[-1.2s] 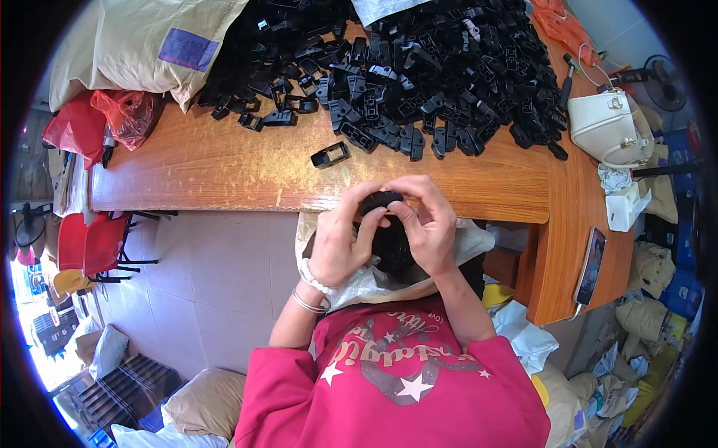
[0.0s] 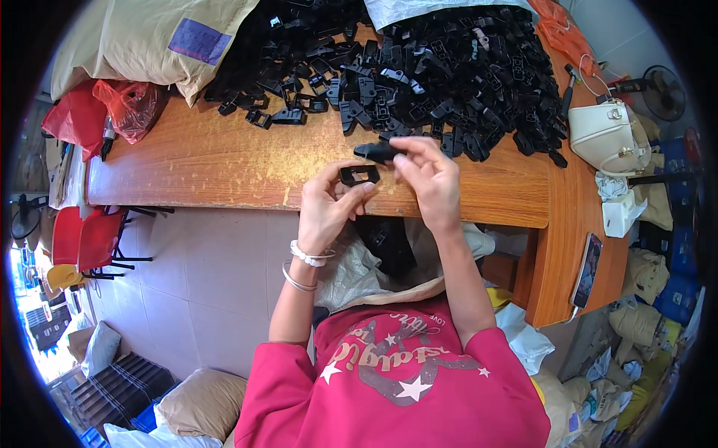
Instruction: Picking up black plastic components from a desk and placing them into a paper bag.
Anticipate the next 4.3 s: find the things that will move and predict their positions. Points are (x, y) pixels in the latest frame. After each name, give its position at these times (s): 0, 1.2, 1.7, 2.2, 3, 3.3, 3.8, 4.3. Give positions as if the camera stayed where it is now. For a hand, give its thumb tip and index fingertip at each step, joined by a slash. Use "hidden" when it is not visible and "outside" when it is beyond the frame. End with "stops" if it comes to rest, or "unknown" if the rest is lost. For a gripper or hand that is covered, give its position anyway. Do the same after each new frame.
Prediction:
black plastic open frame: (359, 175) hidden (367, 182) (400, 182) (405, 194) (417, 203) hidden hidden
black plastic lever piece: (378, 151) (390, 151) (390, 151) (390, 151) (390, 151) (390, 151) (390, 151) (416, 153)
black plastic insert piece: hidden hidden hidden hidden (446, 164) (422, 202) hidden hidden
left hand: (370, 186)/(363, 166) (372, 176)/(375, 156) (356, 178)/(370, 166) (392, 194)/(395, 172) (405, 206)/(405, 181) (411, 215)/(412, 190) (386, 183)/(384, 163) (343, 135)/(331, 146)
right hand: (398, 161)/(392, 143) (413, 192)/(412, 181) (425, 167)/(430, 147) (425, 167)/(435, 149) (451, 176)/(459, 161) (433, 208)/(432, 196) (422, 211)/(424, 197) (419, 159)/(431, 148)

